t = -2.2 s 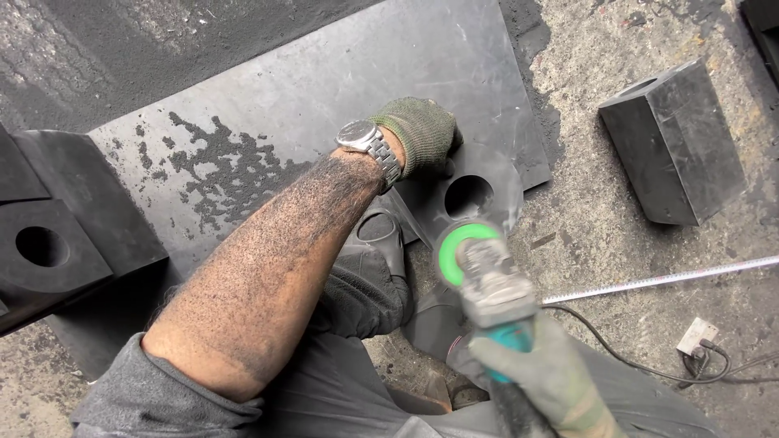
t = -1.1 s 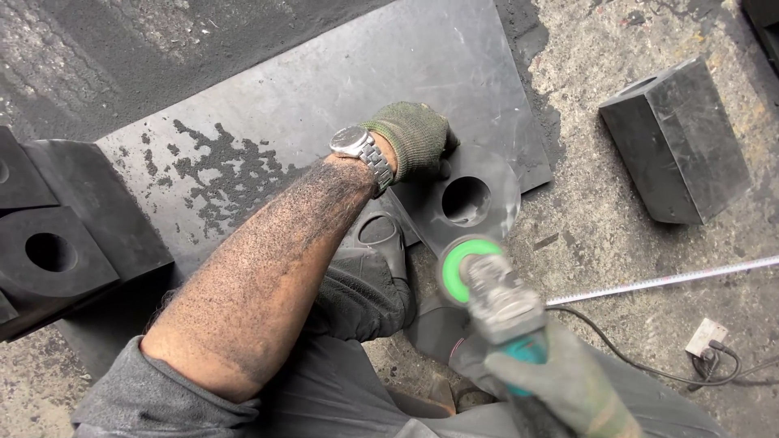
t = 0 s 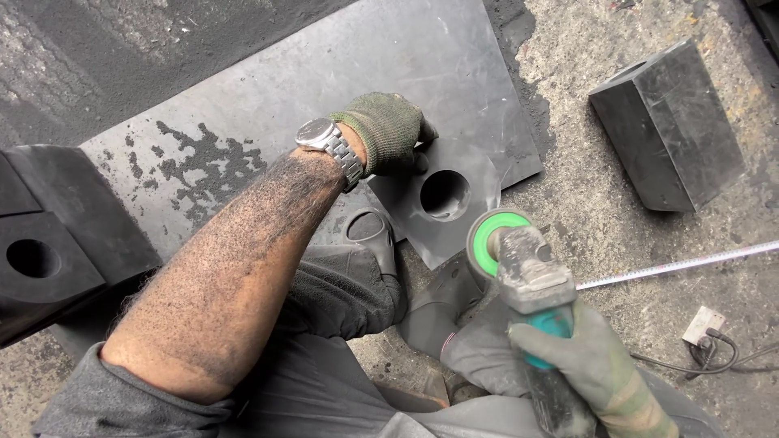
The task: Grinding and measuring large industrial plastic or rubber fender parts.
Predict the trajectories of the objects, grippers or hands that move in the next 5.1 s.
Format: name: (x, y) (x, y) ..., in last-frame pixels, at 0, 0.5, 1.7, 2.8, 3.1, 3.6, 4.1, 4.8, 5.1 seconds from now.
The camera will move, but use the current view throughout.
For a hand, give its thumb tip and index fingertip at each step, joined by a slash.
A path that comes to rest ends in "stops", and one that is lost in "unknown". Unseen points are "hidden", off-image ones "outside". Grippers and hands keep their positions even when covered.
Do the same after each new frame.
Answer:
teal angle grinder with green disc: (540, 311) (546, 308) (510, 356) (509, 349) (523, 335) (506, 338) (499, 338) (534, 321) (490, 351)
rounded black rubber fender block with hole: (442, 198) (439, 197) (448, 215) (448, 209) (450, 200) (448, 198) (447, 198) (446, 203) (441, 206)
left hand: (422, 167)/(425, 145) (420, 166)/(425, 140) (447, 193)/(488, 163) (426, 166)/(418, 157) (440, 154)/(442, 140) (440, 149)/(443, 138) (446, 184)/(443, 142) (441, 173)/(444, 143) (437, 188)/(446, 149)
right hand: (513, 339)/(518, 313) (519, 332)/(521, 303) (482, 380)/(499, 329) (487, 371)/(495, 328) (501, 351)/(506, 311) (489, 357)/(492, 314) (481, 356)/(488, 319) (505, 343)/(510, 308) (469, 369)/(472, 323)

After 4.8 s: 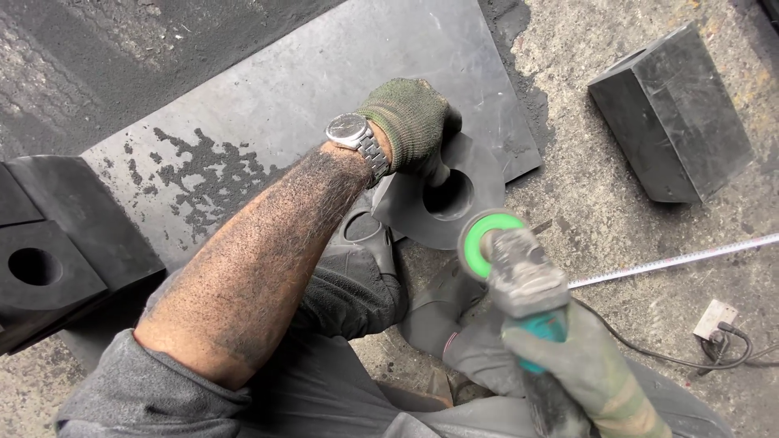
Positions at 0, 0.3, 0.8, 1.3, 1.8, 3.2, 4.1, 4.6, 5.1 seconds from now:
teal angle grinder with green disc: (536, 315) (492, 347) (505, 348) (518, 339) (536, 322) (532, 323) (507, 340) (512, 332) (533, 310)
rounded black rubber fender block with hole: (444, 197) (439, 200) (437, 202) (435, 202) (439, 203) (449, 197) (440, 195) (428, 200) (421, 199)
left hand: (438, 167)/(441, 136) (434, 183)/(443, 142) (433, 178)/(447, 140) (429, 184)/(443, 144) (438, 187)/(446, 144) (434, 137)/(432, 121) (439, 133)/(447, 119) (442, 139)/(454, 133) (428, 146)/(435, 140)
right hand: (507, 338)/(512, 303) (470, 365)/(473, 319) (482, 369)/(491, 328) (492, 367)/(500, 324) (501, 350)/(511, 317) (502, 348)/(505, 319) (484, 360)/(486, 319) (485, 355)/(493, 317) (505, 340)/(508, 311)

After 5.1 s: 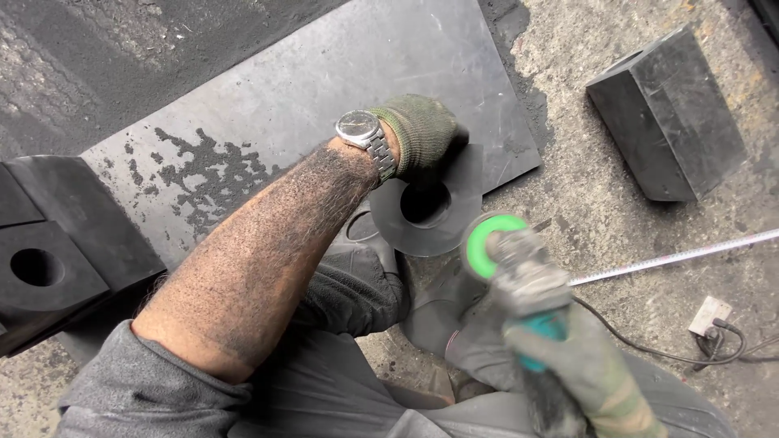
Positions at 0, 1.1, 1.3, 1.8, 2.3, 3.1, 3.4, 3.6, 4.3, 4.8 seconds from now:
teal angle grinder with green disc: (538, 313) (518, 340) (534, 326) (532, 327) (527, 319) (519, 337) (528, 326) (488, 352) (520, 305) (507, 313)
left hand: (435, 151)/(442, 146) (440, 150)/(447, 146) (444, 150)/(450, 147) (436, 165)/(444, 145) (436, 160)/(447, 142) (440, 161)/(460, 136) (439, 170)/(454, 140) (438, 170)/(457, 139) (442, 161)/(461, 134) (448, 162)/(467, 132)
right hand: (510, 342)/(513, 314) (487, 362)/(498, 323) (504, 345)/(516, 316) (502, 352)/(509, 322) (496, 344)/(505, 316) (497, 359)/(502, 325) (503, 344)/(505, 315) (468, 372)/(475, 326) (487, 330)/(497, 311) (473, 335)/(482, 312)

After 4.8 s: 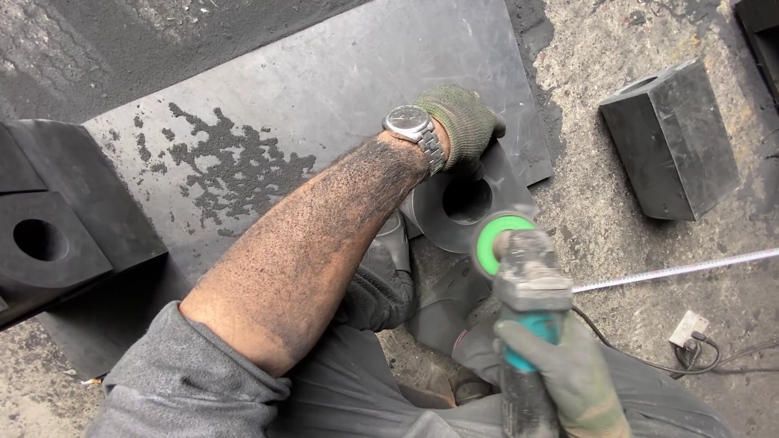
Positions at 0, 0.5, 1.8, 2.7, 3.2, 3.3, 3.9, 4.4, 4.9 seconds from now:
teal angle grinder with green disc: (532, 313) (506, 339) (559, 321) (558, 320) (592, 302) (629, 300) (690, 340) (715, 424) outside
rounded black rubber fender block with hole: (470, 201) (470, 202) (473, 201) (468, 197) (469, 195) (472, 198) (487, 228) stops
left hand: (475, 162)/(495, 134) (476, 166)/(492, 137) (469, 166)/(489, 126) (463, 129)/(461, 120) (463, 135)/(461, 121) (463, 157)/(463, 123) (511, 356)/(504, 318) (576, 329)/(551, 296) outside
right hand: (500, 333)/(503, 311) (474, 356)/(489, 324) (530, 339)/(534, 321) (531, 338)/(536, 315) (567, 323)/(562, 302) (603, 311)/(595, 289) (676, 344)/(659, 311) (711, 434)/(682, 382) outside/(747, 421)

